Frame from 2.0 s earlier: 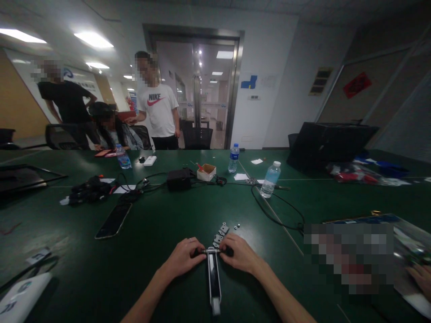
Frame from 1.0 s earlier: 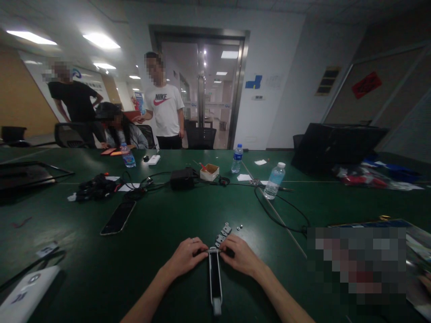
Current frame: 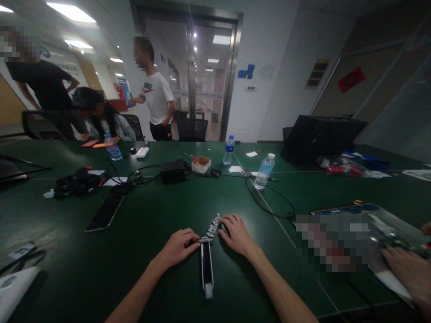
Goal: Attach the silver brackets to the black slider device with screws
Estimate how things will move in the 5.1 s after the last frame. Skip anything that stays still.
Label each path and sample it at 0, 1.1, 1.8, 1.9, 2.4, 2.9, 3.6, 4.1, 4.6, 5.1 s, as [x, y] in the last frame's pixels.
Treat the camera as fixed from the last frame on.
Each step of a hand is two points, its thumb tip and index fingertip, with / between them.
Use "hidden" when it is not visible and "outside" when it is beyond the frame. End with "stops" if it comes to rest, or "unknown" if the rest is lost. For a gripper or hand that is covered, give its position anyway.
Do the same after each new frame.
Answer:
silver bracket: [216, 221] [238, 216] stops
right hand: [222, 230]/[219, 222] [231, 230]/[228, 230] [231, 234]/[229, 234] [231, 235]/[230, 235] [231, 235]/[230, 234] [231, 237]/[230, 237] [204, 247]/[203, 250] [203, 245]/[205, 243] [207, 239]/[209, 239] [217, 238]/[215, 241]

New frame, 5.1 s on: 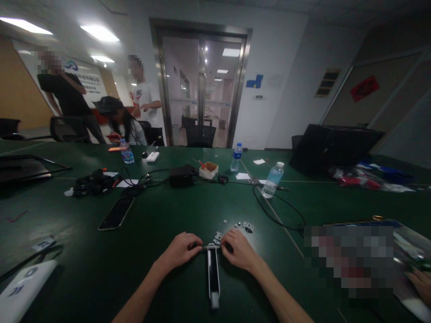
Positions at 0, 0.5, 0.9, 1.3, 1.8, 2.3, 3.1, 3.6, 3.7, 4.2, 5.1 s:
silver bracket: [248, 227] [248, 227] [248, 227] [248, 227] [248, 227] [248, 227] [248, 227] [248, 227] [248, 227] [243, 227] [197, 249]
right hand: [224, 245]/[222, 248] [224, 248]/[222, 250] [224, 248]/[222, 249] [224, 248]/[223, 250] [224, 248]/[223, 250] [224, 248]/[223, 250] [224, 248]/[222, 250] [236, 230]/[235, 231] [244, 226]/[242, 225] [248, 226]/[245, 227] [221, 244]/[219, 245]

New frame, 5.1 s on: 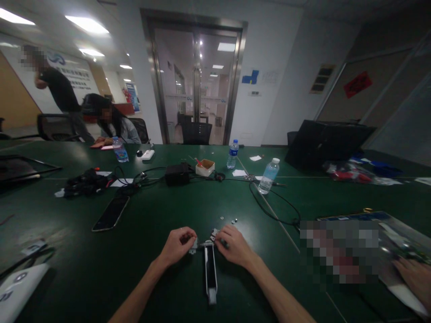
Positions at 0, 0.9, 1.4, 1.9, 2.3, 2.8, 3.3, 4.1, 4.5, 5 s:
silver bracket: [214, 234] [214, 234] [214, 234] [214, 235] [217, 238] [225, 244] [221, 245] [217, 246] stops
left hand: [196, 238]/[197, 240] [198, 240]/[199, 243] [196, 243]/[199, 244] [195, 250]/[198, 248] [197, 248]/[199, 247] stops
right hand: [217, 241]/[215, 242] [220, 245]/[218, 247] [227, 231]/[225, 230] [218, 242]/[212, 230] [218, 244]/[216, 236] [228, 250]/[225, 241] [227, 251]/[224, 244] [224, 252]/[218, 244] [224, 246]/[220, 239] [231, 236]/[228, 236]

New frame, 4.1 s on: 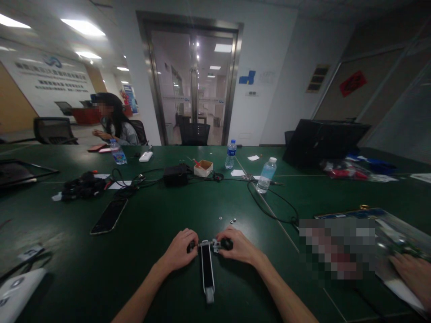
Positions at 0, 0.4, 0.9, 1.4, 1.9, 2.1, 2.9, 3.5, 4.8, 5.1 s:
small metal washer: [220, 218] [220, 218] [220, 218] [220, 218] [220, 218] [220, 218] [220, 218] hidden [214, 235] hidden
left hand: [195, 248]/[197, 247] [195, 247]/[197, 246] [196, 247]/[198, 246] [196, 246]/[198, 246] [196, 246]/[198, 246] [196, 246]/[197, 247] [196, 246]/[198, 246] [196, 247]/[198, 246] [198, 243]/[199, 238] [202, 247]/[203, 247]
right hand: [222, 252]/[217, 244] [223, 246]/[219, 239] [229, 235]/[227, 236] [219, 243]/[217, 244] [215, 244]/[214, 244] [216, 245]/[214, 244] [218, 241]/[215, 237] [222, 231]/[216, 226] [216, 234]/[215, 237] [207, 245]/[205, 247]

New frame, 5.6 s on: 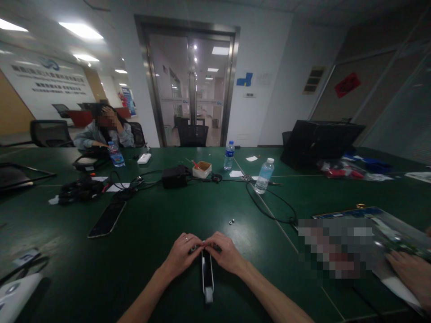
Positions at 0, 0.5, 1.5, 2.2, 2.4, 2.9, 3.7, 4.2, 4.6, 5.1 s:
small silver nut: [230, 223] [230, 223] [230, 223] [230, 223] [229, 225] [225, 230] [219, 239] [217, 242] stops
right hand: [206, 247]/[203, 247] [206, 247]/[205, 245] [217, 245]/[213, 245] [217, 245]/[214, 244] [221, 235]/[218, 232] [232, 228]/[226, 228] [219, 238]/[220, 240] [218, 244]/[218, 244] stops

